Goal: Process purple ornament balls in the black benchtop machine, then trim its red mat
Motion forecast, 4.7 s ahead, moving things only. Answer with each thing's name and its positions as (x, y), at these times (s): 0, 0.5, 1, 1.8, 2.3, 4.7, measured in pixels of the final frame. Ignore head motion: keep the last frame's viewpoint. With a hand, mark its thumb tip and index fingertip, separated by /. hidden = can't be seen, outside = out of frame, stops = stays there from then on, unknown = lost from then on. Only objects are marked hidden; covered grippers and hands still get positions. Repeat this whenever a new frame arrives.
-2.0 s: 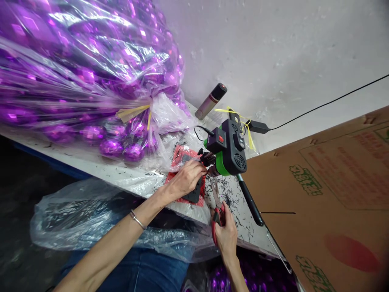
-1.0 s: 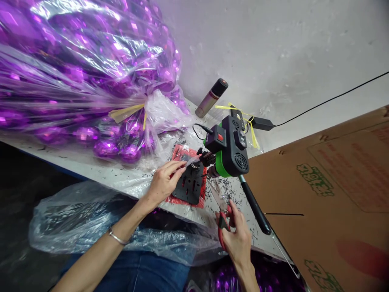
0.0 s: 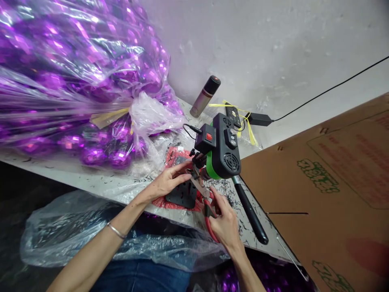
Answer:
red-handled scissors: (208, 203) (216, 195) (205, 209) (210, 211) (219, 191) hidden
left hand: (192, 176)/(195, 163) (192, 178)/(193, 164) (195, 173)/(198, 169) (196, 175)/(198, 172) (194, 179)/(193, 172) (197, 176)/(197, 175)
right hand: (207, 204)/(209, 186) (215, 195)/(210, 180) (202, 212)/(206, 192) (206, 214)/(209, 193) (214, 192)/(210, 187) unknown

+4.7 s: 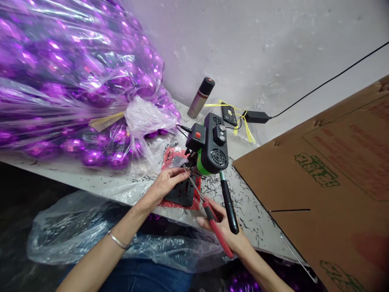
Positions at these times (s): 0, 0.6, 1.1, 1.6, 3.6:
red-handled scissors: hidden (223, 190) (217, 208) (221, 191) hidden

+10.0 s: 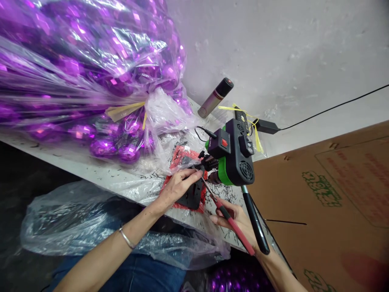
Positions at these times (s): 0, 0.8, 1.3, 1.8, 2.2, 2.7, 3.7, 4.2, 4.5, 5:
red-handled scissors: (224, 211) (223, 210) (223, 212) (218, 208) (214, 207) (218, 206) (218, 212) (217, 208) (218, 207) (222, 210)
right hand: (209, 217)/(207, 198) (212, 214)/(204, 202) (208, 217)/(206, 206) (209, 213)/(215, 190) (204, 211)/(214, 186) (207, 209)/(216, 185) (204, 215)/(204, 188) (206, 213)/(213, 187) (207, 211)/(214, 184) (208, 209)/(209, 188)

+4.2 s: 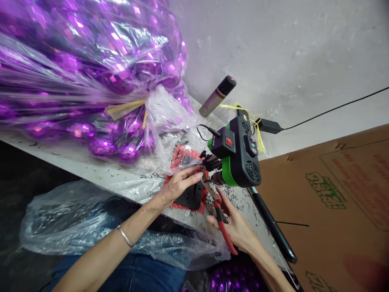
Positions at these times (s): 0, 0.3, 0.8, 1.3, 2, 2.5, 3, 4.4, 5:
red-handled scissors: (218, 208) (219, 208) (223, 211) (226, 198) (228, 196) (225, 202) (222, 209) (220, 212) (224, 206)
left hand: (203, 173)/(206, 167) (203, 172)/(209, 165) (202, 170)/(206, 167) (201, 180)/(200, 169) (202, 183)/(201, 168) (204, 172)/(207, 169) (205, 176)/(205, 171) (207, 177)/(203, 174) (202, 181)/(199, 172)
right hand: (207, 214)/(214, 187) (208, 211)/(215, 184) (209, 209)/(211, 188) (221, 199)/(219, 192) (224, 195)/(225, 191) unknown

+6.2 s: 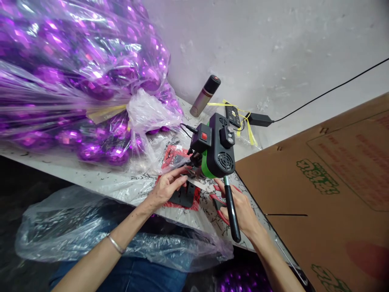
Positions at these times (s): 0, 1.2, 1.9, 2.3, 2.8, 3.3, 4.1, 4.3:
red-handled scissors: (217, 199) (221, 187) (221, 191) (211, 215) (226, 196) (204, 214) (211, 218) (205, 223)
left hand: (190, 178)/(191, 169) (169, 176)/(171, 167) (163, 178)/(170, 168) (164, 178)/(170, 168) stops
right hand: (220, 200)/(210, 181) (221, 185)/(217, 186) (223, 191)/(216, 184) (201, 214)/(207, 197) (228, 199)/(221, 180) (198, 217)/(208, 200) (196, 220)/(193, 212) (195, 227)/(196, 211)

